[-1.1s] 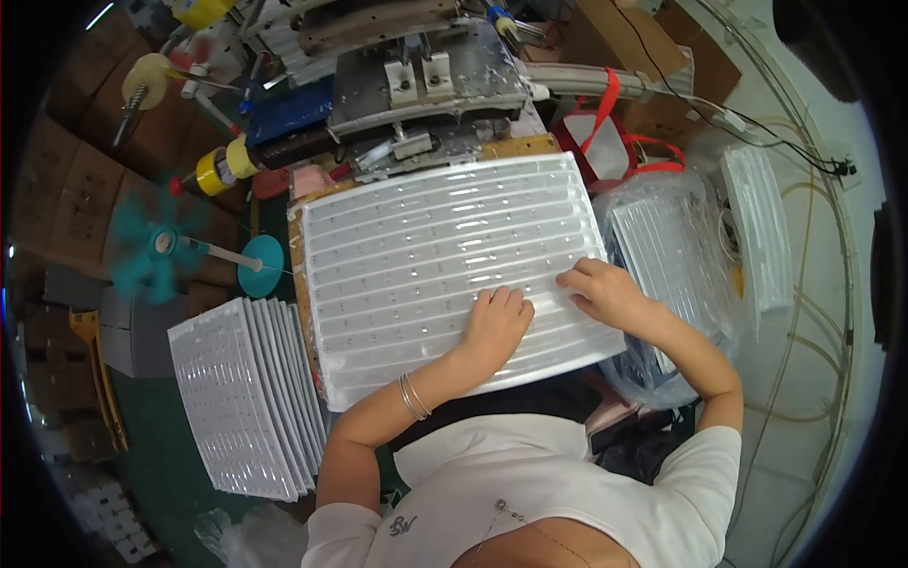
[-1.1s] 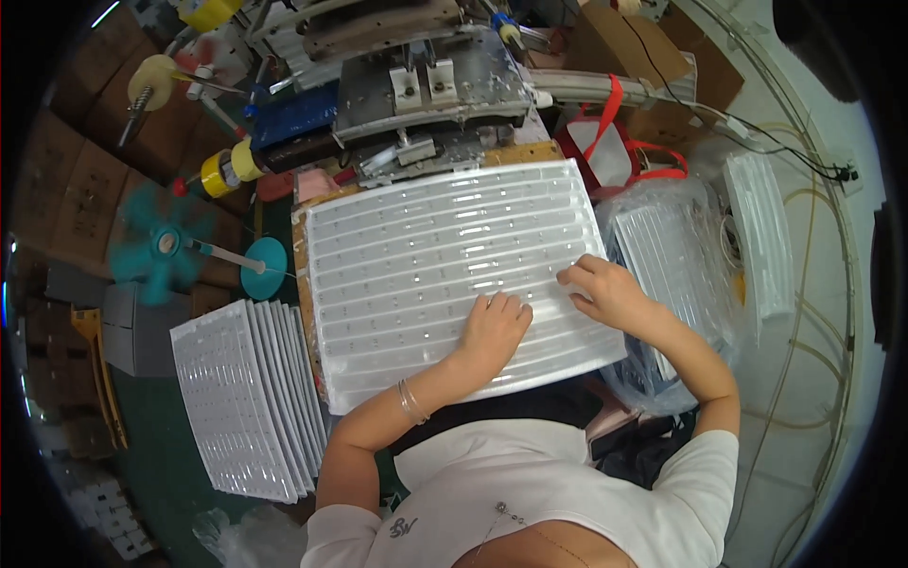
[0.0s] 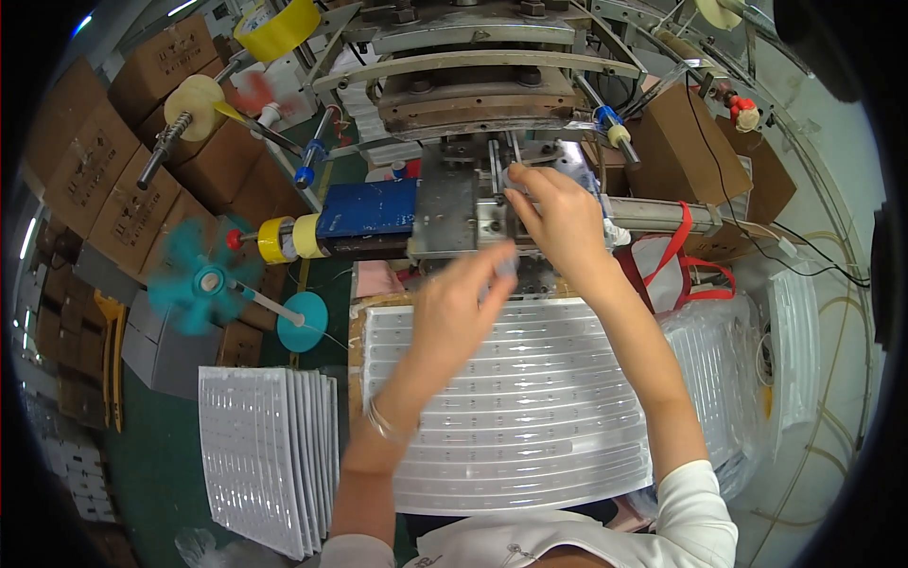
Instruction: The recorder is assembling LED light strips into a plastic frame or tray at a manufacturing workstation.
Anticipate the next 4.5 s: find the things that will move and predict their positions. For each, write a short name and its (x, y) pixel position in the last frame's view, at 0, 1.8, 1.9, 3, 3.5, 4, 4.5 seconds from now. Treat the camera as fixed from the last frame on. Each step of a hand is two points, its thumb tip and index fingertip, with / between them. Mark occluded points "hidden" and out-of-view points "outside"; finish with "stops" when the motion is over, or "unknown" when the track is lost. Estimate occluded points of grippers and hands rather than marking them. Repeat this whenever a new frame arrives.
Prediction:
small translucent plastic tube: (509, 179) (513, 201) (513, 201) (489, 231) (581, 403) hidden hidden
small translucent plastic tube: hidden (652, 251) (651, 246) (516, 175) (478, 162) stops
left hand: (513, 280)/(508, 248) (528, 423)/(538, 397) (523, 421)/(533, 393) (498, 253)/(494, 228) (575, 417)/(577, 395) (618, 448)/(633, 431) (608, 481)/(627, 459)
right hand: (517, 192)/(521, 175) (647, 313)/(655, 290) (656, 302)/(664, 279) (521, 189)/(523, 171) (618, 240)/(621, 216) (687, 373)/(689, 357) (642, 374)/(642, 357)

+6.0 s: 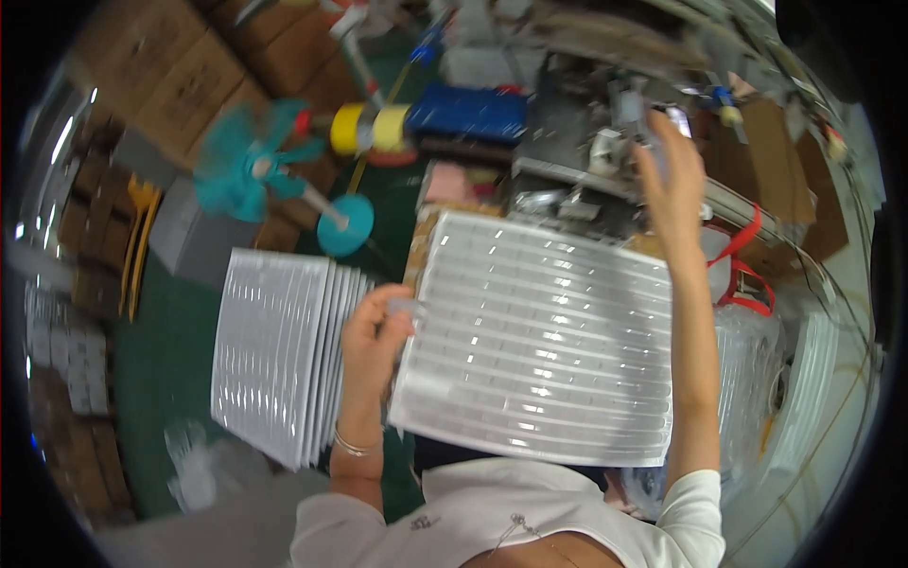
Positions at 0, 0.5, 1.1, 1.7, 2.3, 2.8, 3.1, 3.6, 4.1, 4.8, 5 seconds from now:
small translucent plastic tube: (406, 307) (324, 356) hidden hidden hidden hidden hidden hidden hidden hidden hidden
small translucent plastic tube: (629, 108) (629, 108) (629, 108) (630, 98) (363, 262) hidden hidden hidden hidden hidden hidden
small translucent plastic tube: hidden hidden (694, 217) (687, 153) (626, 117) (626, 117) (626, 117) (626, 117) (627, 110) (415, 329) (418, 372)
small translucent plastic tube: hidden hidden hidden hidden hidden hidden hidden (595, 329) (724, 223) (622, 127) (622, 127)
left hand: (405, 312)/(405, 290) (295, 366)/(307, 352) (472, 299)/(490, 280) (634, 141)/(620, 121) (356, 242)/(365, 245) (497, 254)/(497, 235) (435, 389)/(433, 377) (454, 399)/(471, 379) (645, 155)/(643, 114) (430, 331)/(423, 314) (433, 370)/(432, 355)
right hand: (642, 146)/(653, 122) (430, 399)/(403, 385) (671, 244)/(674, 215) (671, 166)/(682, 152) (657, 165)/(673, 142) (483, 390)/(461, 375) (475, 405)/(464, 399) (578, 321)/(587, 307) (673, 237)/(682, 211) (649, 245)/(662, 217) (535, 400)/(529, 388)

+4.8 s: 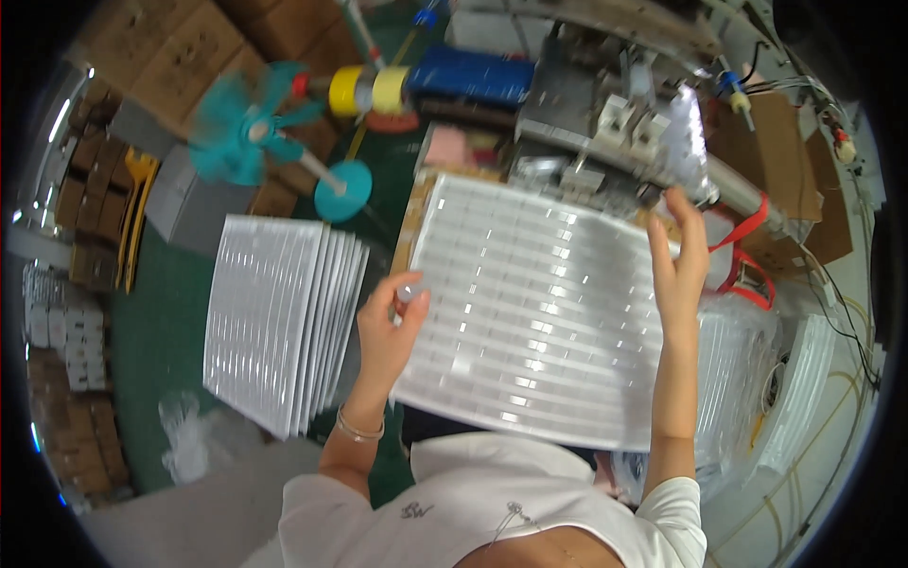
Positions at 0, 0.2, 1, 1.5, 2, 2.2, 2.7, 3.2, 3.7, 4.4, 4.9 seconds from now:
small translucent plastic tube: (409, 294) (411, 339) hidden hidden hidden hidden hidden hidden hidden hidden hidden
small translucent plastic tube: (641, 81) (641, 81) (641, 81) (612, 53) (503, 275) (427, 311) hidden hidden hidden hidden hidden
small translucent plastic tube: hidden hidden hidden (678, 172) (641, 78) (630, 95) (630, 95) (630, 95) (635, 62) (417, 294) (417, 346)
small translucent plastic tube: hidden hidden hidden hidden hidden hidden hidden (624, 313) (670, 174) (642, 92) (642, 92)
left hand: (425, 297)/(418, 279) (427, 338)/(426, 322) (482, 275)/(503, 243) (629, 109)/(616, 83) (498, 290)/(505, 271) (461, 311)/(454, 291) (468, 384)/(479, 365) (490, 383)/(505, 362) (627, 103)/(621, 71) (416, 302)/(413, 278) (381, 322)/(420, 309)
right hand: (654, 221)/(668, 194) (530, 375)/(524, 361) (500, 377)/(485, 362) (679, 199)/(679, 187) (644, 105)/(649, 86) (661, 164)/(680, 137) (528, 389)/(510, 379) (617, 329)/(617, 319) (666, 191)/(675, 174) (653, 209)/(665, 185) (558, 395)/(535, 379)

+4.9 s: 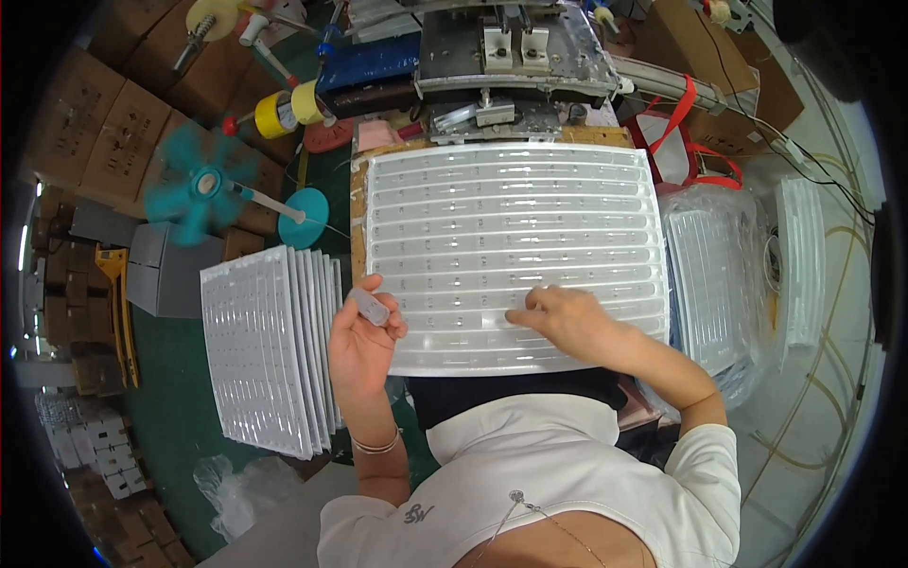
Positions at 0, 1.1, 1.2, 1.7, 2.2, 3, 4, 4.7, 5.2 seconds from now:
small translucent plastic tube: (514, 17) (484, 9) (483, 57) (482, 299) hidden hidden hidden hidden hidden
small translucent plastic tube: hidden (538, 32) (512, 23) (509, 20) (507, 17) (507, 17) (507, 17) (507, 39) (338, 287)
small translucent plastic tube: hidden hidden hidden hidden hidden (544, 280) (567, 83) (535, 22) (511, 18)
left hand: (339, 302)/(371, 279) (504, 36)/(493, 12) (496, 71)/(489, 52) (490, 314)/(478, 289) (492, 342)/(497, 322) (508, 331)/(514, 310) (498, 41)/(477, 23) (523, 72)/(516, 50) (333, 270)/(331, 267)
right hand: (542, 325)/(513, 316) (545, 48)/(546, 26) (517, 33)/(518, 13) (570, 103)/(564, 81) (556, 334)/(543, 326) (553, 294)/(540, 272) (579, 91)/(578, 71) (539, 20)/(540, 4) (582, 70)/(593, 38)

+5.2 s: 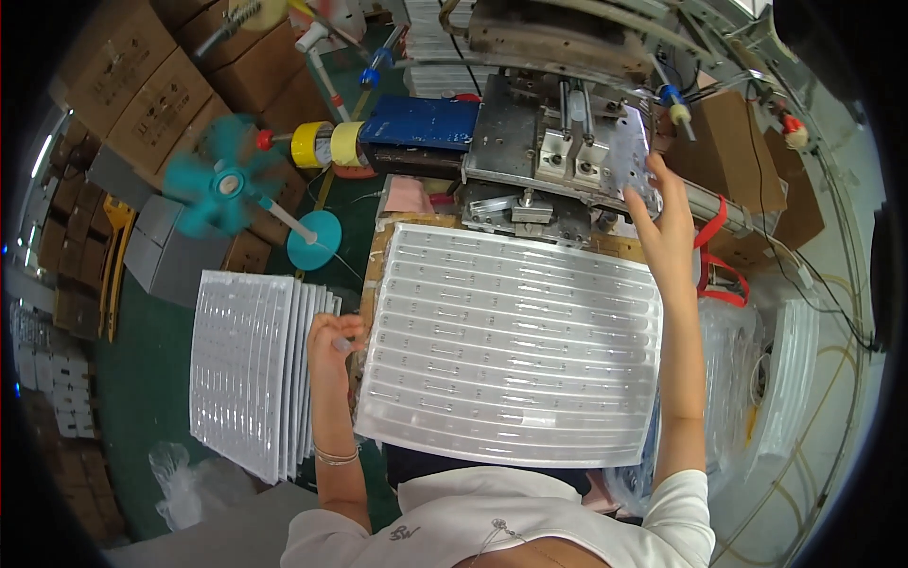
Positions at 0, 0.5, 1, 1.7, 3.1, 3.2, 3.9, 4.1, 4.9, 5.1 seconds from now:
small translucent plastic tube: (576, 106) (576, 106) (576, 106) (537, 189) hidden hidden hidden hidden hidden hidden
small translucent plastic tube: hidden hidden (586, 399) (599, 119) (559, 106) (559, 106) (559, 106) (567, 111) (539, 369) (549, 385)
small translucent plastic tube: hidden hidden hidden hidden (640, 356) (652, 342) (647, 172) (594, 114) (592, 127) (592, 127)
left hand: (341, 324)/(340, 321) (367, 343)/(364, 338) (393, 304)/(391, 286) (550, 205)/(546, 176) (551, 426)/(564, 409) (554, 425)/(567, 409) (584, 135)/(578, 101) (564, 157)/(566, 131) (493, 333)/(513, 330) (514, 351)/(534, 348)
right hand: (633, 190)/(653, 158) (570, 412)/(553, 401) (584, 400)/(580, 390) (596, 138)/(598, 115) (625, 376)/(628, 360) (634, 361)/(639, 344) (635, 187)/(644, 171) (588, 128)/(598, 110) (618, 416)/(603, 406) (611, 425)/(603, 415)

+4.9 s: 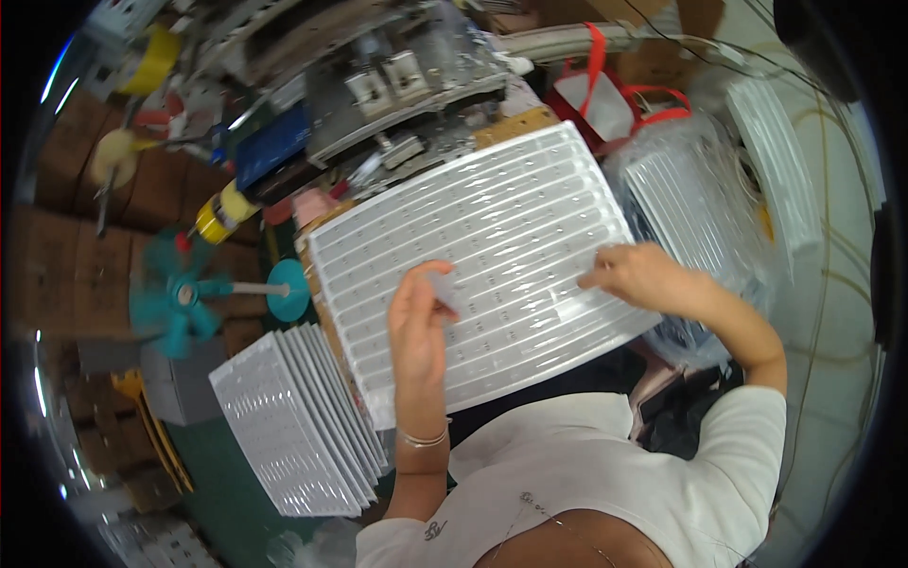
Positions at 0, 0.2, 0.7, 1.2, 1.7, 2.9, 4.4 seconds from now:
small translucent plastic tube: (445, 290) (453, 301) (380, 275) hidden hidden hidden hidden
small translucent plastic tube: (375, 47) (375, 47) (375, 47) (332, 52) (422, 255) hidden hidden
small translucent plastic tube: hidden hidden (513, 174) (405, 49) (368, 41) (330, 78) (563, 261)
small translucent plastic tube: hidden hidden hidden hidden hidden (606, 172) (368, 47)
left hand: (404, 279)/(428, 264) (429, 284)/(454, 270) (367, 254)/(368, 235) (372, 69)/(349, 66) (452, 250)/(438, 217) (607, 311)/(620, 288) (563, 269)/(553, 245)
right hand: (608, 288)/(586, 285) (612, 298)/(597, 293) (519, 188)/(511, 178) (416, 68)/(414, 46) (377, 61)/(375, 38) (618, 188)/(612, 167) (593, 101)/(590, 82)

